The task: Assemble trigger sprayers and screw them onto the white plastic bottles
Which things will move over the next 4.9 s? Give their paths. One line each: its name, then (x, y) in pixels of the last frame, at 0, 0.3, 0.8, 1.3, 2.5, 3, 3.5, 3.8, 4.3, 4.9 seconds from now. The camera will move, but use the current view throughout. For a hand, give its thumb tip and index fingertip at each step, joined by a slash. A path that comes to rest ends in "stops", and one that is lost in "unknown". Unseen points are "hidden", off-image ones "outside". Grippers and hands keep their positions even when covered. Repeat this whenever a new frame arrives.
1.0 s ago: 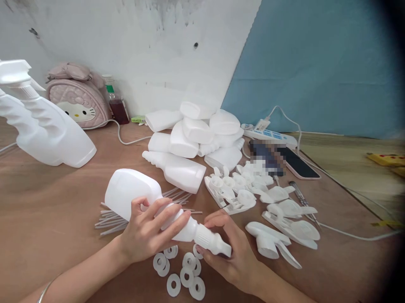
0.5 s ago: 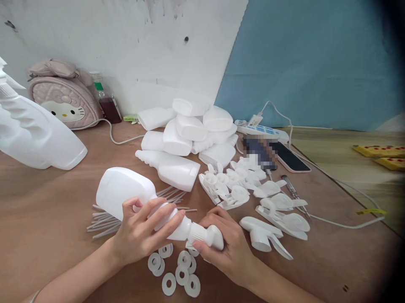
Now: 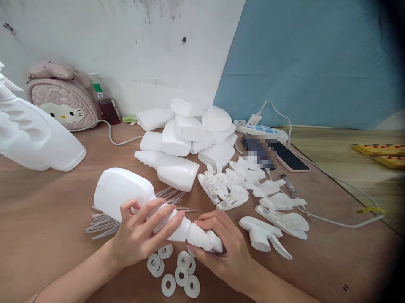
white plastic bottle: (134, 199) (133, 198) (133, 199) (134, 198) (141, 194) (167, 234) (197, 262) (201, 285) (202, 268) (184, 232)
white trigger sprayer: (209, 241) (209, 239) (210, 240) (211, 240) (234, 218) (178, 125) (178, 140) (158, 145) (161, 162) (129, 165)
left hand: (176, 227)/(180, 214) (176, 225)/(182, 217) (174, 227)/(182, 217) (174, 225)/(182, 217) (145, 202)/(150, 191) (143, 215)/(159, 193) unknown
right hand: (193, 243)/(198, 231) (194, 239)/(199, 244) (190, 247)/(198, 237) (192, 242)/(198, 250) (248, 209)/(211, 222) (213, 300)/(188, 205) outside/(192, 206) outside/(192, 213) outside/(202, 208) (187, 285)/(203, 207)

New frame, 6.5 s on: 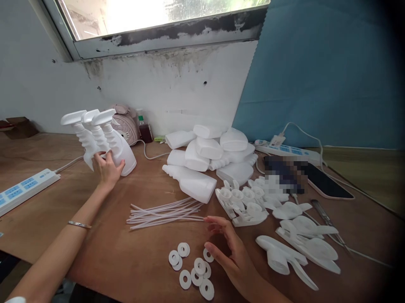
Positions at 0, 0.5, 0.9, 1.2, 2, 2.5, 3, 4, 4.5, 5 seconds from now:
white plastic bottle: (120, 153) (118, 154) (119, 153) (117, 153) (113, 154) stops
white trigger sprayer: (103, 118) (99, 118) (103, 117) (101, 117) (94, 118) (96, 118) (96, 118) hidden hidden hidden
white trigger sprayer: (251, 216) (251, 216) (251, 216) (251, 216) (251, 216) (251, 216) (233, 218) (200, 222) (195, 238) (194, 235)
white ring washer: (184, 248) (184, 248) (184, 248) (184, 248) (184, 248) (184, 248) (184, 248) (189, 225) (191, 223) (188, 223)
left hand: (123, 160)/(111, 151) (125, 163)/(103, 155) (125, 165)/(107, 159) (126, 167)/(111, 163) (122, 165)/(109, 164) (118, 180)/(101, 178) (181, 247)/(180, 242) (189, 222)/(185, 223) (194, 229)/(189, 228) (193, 235)/(194, 225)
right hand: (209, 240)/(208, 221) (210, 242)/(208, 223) (209, 242)/(208, 223) (208, 242)/(206, 227) (207, 243)/(206, 232) (209, 242)/(207, 230) (234, 219)/(229, 205) (220, 229)/(215, 229) (213, 242)/(207, 237) (214, 238)/(210, 234)

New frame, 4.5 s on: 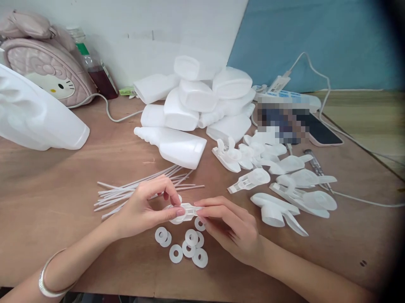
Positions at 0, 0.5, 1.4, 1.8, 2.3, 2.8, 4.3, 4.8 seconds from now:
white trigger sprayer: (184, 212) (182, 207) (190, 219) (188, 216) (187, 215) (187, 217) (187, 209) (187, 208)
white ring washer: (178, 200) (174, 201) (189, 221) (187, 218) (188, 217) (188, 219) (186, 210) (186, 209)
left hand: (182, 208)/(176, 208) (181, 215)/(181, 203) (192, 237)/(189, 224) (191, 233)/(187, 224) (188, 229)/(184, 224) (190, 232)/(183, 225) (186, 219)/(183, 214) (185, 216)/(187, 207)
right hand: (206, 218)/(200, 217) (208, 212)/(203, 211) (199, 224)/(193, 222) (196, 224)/(191, 220) (198, 221)/(189, 220) (198, 222)/(189, 223) (193, 213)/(193, 202) (193, 215)/(193, 201)

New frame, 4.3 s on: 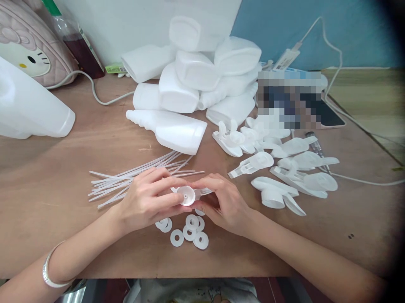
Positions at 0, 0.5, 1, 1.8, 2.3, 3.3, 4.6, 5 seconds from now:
white trigger sprayer: (188, 195) (188, 194) (187, 193) (191, 200) (192, 200) (190, 198) (193, 204) (195, 204)
thin white dip tube: hidden hidden hidden (149, 172) (176, 99) (116, 122) (119, 260) (166, 265)
left hand: (187, 206)/(184, 201) (186, 203)/(187, 193) (187, 200)/(188, 191) (137, 185)/(133, 193) (150, 168)/(154, 158) (179, 178)/(169, 176) (199, 208)/(210, 206) (192, 207)/(204, 212)
right hand: (194, 199)/(194, 188) (195, 201)/(195, 187) (192, 204)/(190, 186) (201, 206)/(197, 195) (201, 205)/(197, 193) (200, 205)/(194, 192) (203, 203)/(193, 196) (205, 202)/(193, 197)

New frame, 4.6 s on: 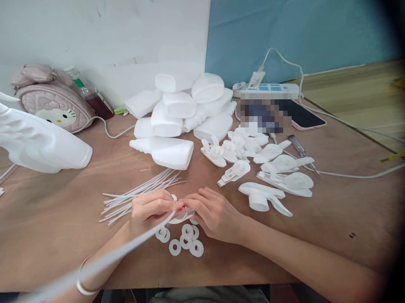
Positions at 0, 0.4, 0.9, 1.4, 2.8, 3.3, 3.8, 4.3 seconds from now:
white trigger sprayer: (182, 213) (184, 212) (181, 208) (184, 204) (243, 225) (250, 208) (256, 195) (229, 190)
thin white dip tube: (120, 251) (156, 260) (137, 134) (104, 188) (165, 163) (174, 152) (181, 142) (181, 172)
white plastic bottle: (168, 152) (168, 152) (168, 152) (169, 153) (95, 139) (86, 143) (89, 144) (111, 151)
left hand: (183, 214)/(186, 209) (179, 214)/(185, 215) (167, 195)/(170, 190) (160, 149)/(148, 151) (98, 157)/(75, 149) (87, 158)/(69, 150) (87, 162)/(74, 155) (103, 166)/(100, 162)
right hand: (191, 211)/(182, 206) (193, 210)/(182, 206) (190, 214)/(189, 203) (192, 213)/(196, 207) (233, 227)/(241, 221) unknown

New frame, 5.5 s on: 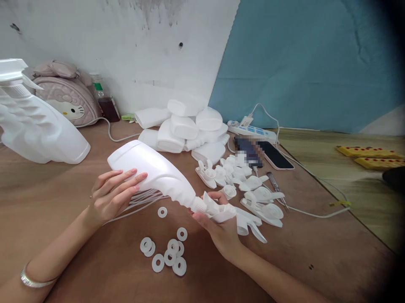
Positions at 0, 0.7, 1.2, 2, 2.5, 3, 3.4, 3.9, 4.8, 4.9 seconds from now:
white trigger sprayer: (216, 209) (210, 214) (211, 214) (207, 218) (215, 210) (216, 210) (212, 216) (219, 208) stops
white plastic bottle: (151, 171) (150, 170) (150, 170) (147, 169) (149, 170) (150, 170) (150, 171) (149, 170) (148, 179) (146, 178)
left hand: (134, 187)/(139, 191) (134, 186)/(137, 193) (133, 186)/(138, 191) (130, 186)/(135, 193) (134, 186)/(137, 191) (133, 187)/(137, 193) (134, 187)/(138, 193) (135, 189)/(136, 196) (116, 170)/(132, 165) (114, 170)/(132, 167)
right hand: (195, 213)/(204, 202) (191, 217)/(202, 202) (192, 213)/(200, 209) (195, 212)/(193, 200) (197, 207)/(196, 213) (195, 212)/(206, 215) (194, 217)/(206, 201) (201, 207)/(206, 222) (200, 210)/(206, 228) (201, 210)/(205, 227)

